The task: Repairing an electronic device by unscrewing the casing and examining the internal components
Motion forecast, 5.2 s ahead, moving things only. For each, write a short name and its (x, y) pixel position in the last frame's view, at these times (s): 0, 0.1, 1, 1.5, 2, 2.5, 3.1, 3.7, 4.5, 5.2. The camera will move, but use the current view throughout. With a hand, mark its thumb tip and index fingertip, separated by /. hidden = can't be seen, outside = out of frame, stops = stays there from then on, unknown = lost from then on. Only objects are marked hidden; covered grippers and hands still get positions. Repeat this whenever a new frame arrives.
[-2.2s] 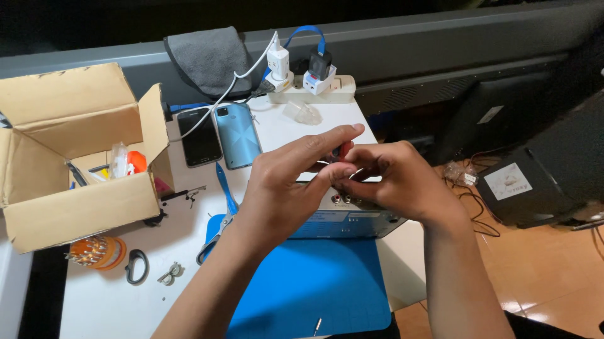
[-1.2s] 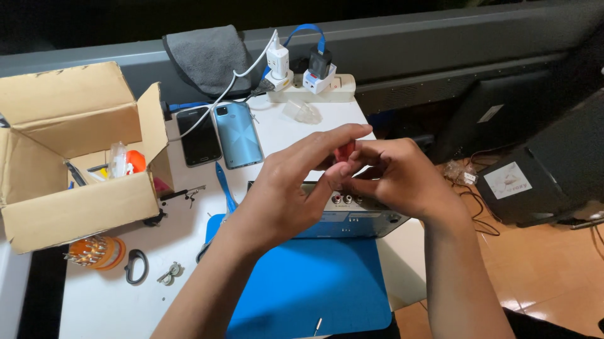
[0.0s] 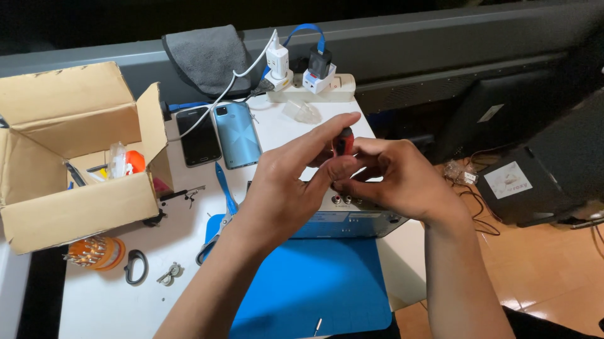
black and silver set-top box: (336, 213) (336, 213) (334, 215) (321, 213) (318, 214) (319, 212) (332, 206) (331, 209) (336, 209) (310, 232)
red-handled screwdriver: (344, 144) (345, 143) (326, 143) (228, 215) (235, 224) (269, 167) (335, 138) (348, 148) (333, 146) (233, 234)
left hand: (348, 163)/(354, 117) (352, 164)/(356, 122) (334, 156)/(339, 117) (248, 230)/(254, 184) (264, 228)/(262, 188) (288, 183)/(268, 140) (342, 149)/(351, 122) (335, 162)/(367, 126) (353, 154)/(351, 123) (274, 256)/(267, 207)
right hand: (334, 189)/(335, 174) (335, 191)/(331, 173) (336, 191)/(327, 155) (334, 188)/(329, 170) (332, 196)/(338, 190) (325, 227)/(339, 189) (331, 209)/(341, 187) (335, 175)/(332, 177) (339, 174)/(335, 169) (338, 220)/(340, 220)

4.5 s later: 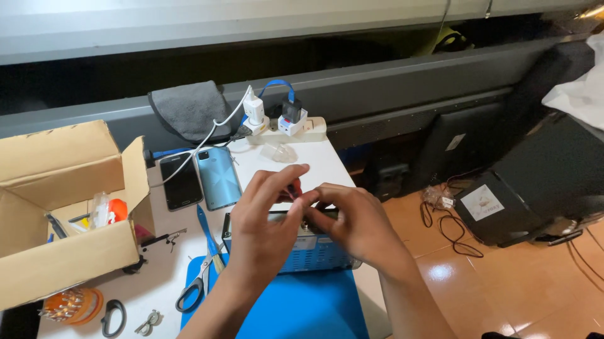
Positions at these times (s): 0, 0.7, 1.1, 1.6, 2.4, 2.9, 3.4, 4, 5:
black and silver set-top box: (304, 243) (281, 266) (295, 276) (302, 272) (304, 273) (299, 272) (293, 272) (282, 273) (280, 272)
red-handled screwdriver: (293, 188) (208, 274) hidden hidden hidden hidden hidden hidden hidden
small metal screw: hidden hidden hidden hidden hidden (312, 279) (309, 320) (307, 289) (289, 290)
left hand: (311, 194)/(305, 168) (248, 293)/(240, 245) (217, 297)/(235, 283) (217, 298)/(247, 269) (223, 299)/(248, 271) (229, 310)/(246, 276) (237, 312)/(237, 275) (236, 317)/(235, 276) (233, 319)/(233, 276)
right hand: (305, 211)/(301, 207) (302, 253)/(305, 254) (269, 329)/(271, 330) (282, 205)/(276, 203) (293, 191)/(291, 194) (317, 283)/(324, 267) (304, 326)/(307, 311) (314, 296)/(309, 292) (288, 295)/(297, 296)

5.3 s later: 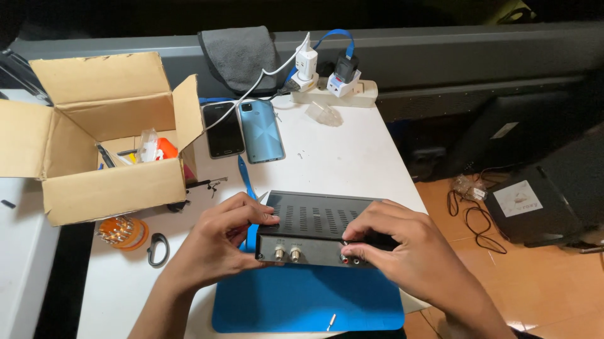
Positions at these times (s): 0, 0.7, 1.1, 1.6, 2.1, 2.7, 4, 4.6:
red-handled screwdriver: hidden hidden hidden hidden hidden (223, 195) (252, 207) (245, 205)
left hand: (277, 263)/(279, 224) (278, 264)/(278, 224) (270, 264)/(278, 229) (260, 234)/(271, 221) (245, 270)/(275, 234) (223, 199)/(217, 187) (262, 207)/(266, 198) (264, 207)/(264, 196)
right hand: (343, 250)/(349, 246) (349, 250)/(346, 250) (350, 253)/(346, 252) (327, 261)/(328, 260) (334, 253)/(335, 252) (343, 246)/(342, 240) (332, 175)/(331, 170) (321, 173)/(318, 167)

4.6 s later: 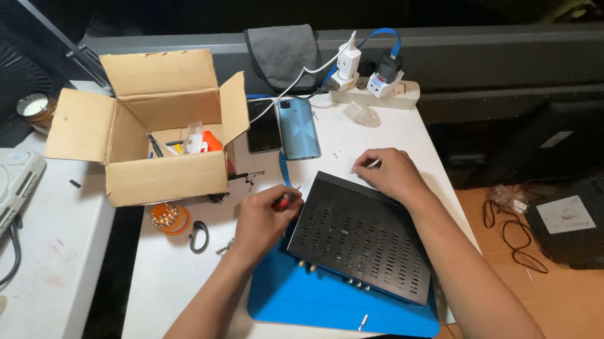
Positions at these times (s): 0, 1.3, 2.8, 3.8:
red-handled screwdriver: (282, 202) (293, 216) (302, 214) (319, 237)
small metal screw: hidden (332, 232) (340, 221) (339, 238)
left hand: (300, 205)/(302, 195) (302, 225)/(318, 214) (311, 220)/(309, 208) (333, 239)/(335, 235)
right hand: (358, 174)/(355, 169) (333, 238)/(331, 232) (342, 227)/(341, 220) (341, 236)/(336, 237)

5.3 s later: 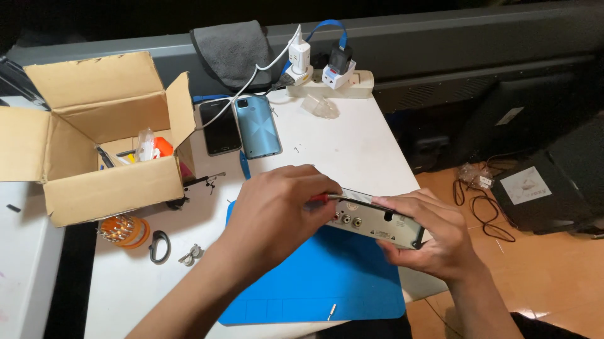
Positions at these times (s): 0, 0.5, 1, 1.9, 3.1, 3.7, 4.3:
black and silver set-top box: (351, 215) (355, 206) (353, 202) (345, 180) (346, 188) (344, 194) (343, 194)
red-handled screwdriver: (319, 199) (340, 189) (327, 178) (309, 203) (148, 270) (168, 252) (163, 225)
small metal screw: (343, 197) (345, 188) (347, 180) hidden hidden hidden hidden
left hand: (326, 202)/(337, 194) (331, 187)/(321, 200) (333, 186)/(326, 194) (338, 198)/(325, 202) (165, 257)/(168, 247) (186, 246)/(190, 244) (190, 213)/(192, 215)
right hand: (374, 241)/(380, 200) (378, 230)/(382, 192) (378, 229)/(382, 191) (388, 204)/(392, 170) (398, 202)/(408, 180) (393, 213)/(403, 189) (390, 211)/(399, 188)

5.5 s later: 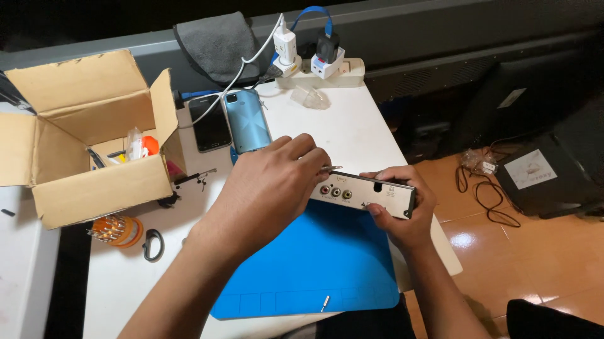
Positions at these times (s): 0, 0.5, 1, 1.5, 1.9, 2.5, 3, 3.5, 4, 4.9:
red-handled screwdriver: (326, 169) (334, 162) (303, 176) (302, 178) (301, 174) (300, 178) (300, 180) (304, 179) (302, 181) (313, 183)
small metal screw: (340, 167) (343, 161) (333, 174) (333, 176) (332, 170) (330, 174) (331, 176) (332, 171) (331, 176) (330, 179)
left hand: (323, 174)/(321, 170) (311, 170)/(320, 164) (317, 179)/(325, 179) (312, 180)/(331, 174) (322, 176)/(328, 172) (316, 179)/(327, 175) (322, 179)/(326, 175) (323, 178)/(323, 179) (320, 183)/(324, 182) (322, 183)/(326, 179)

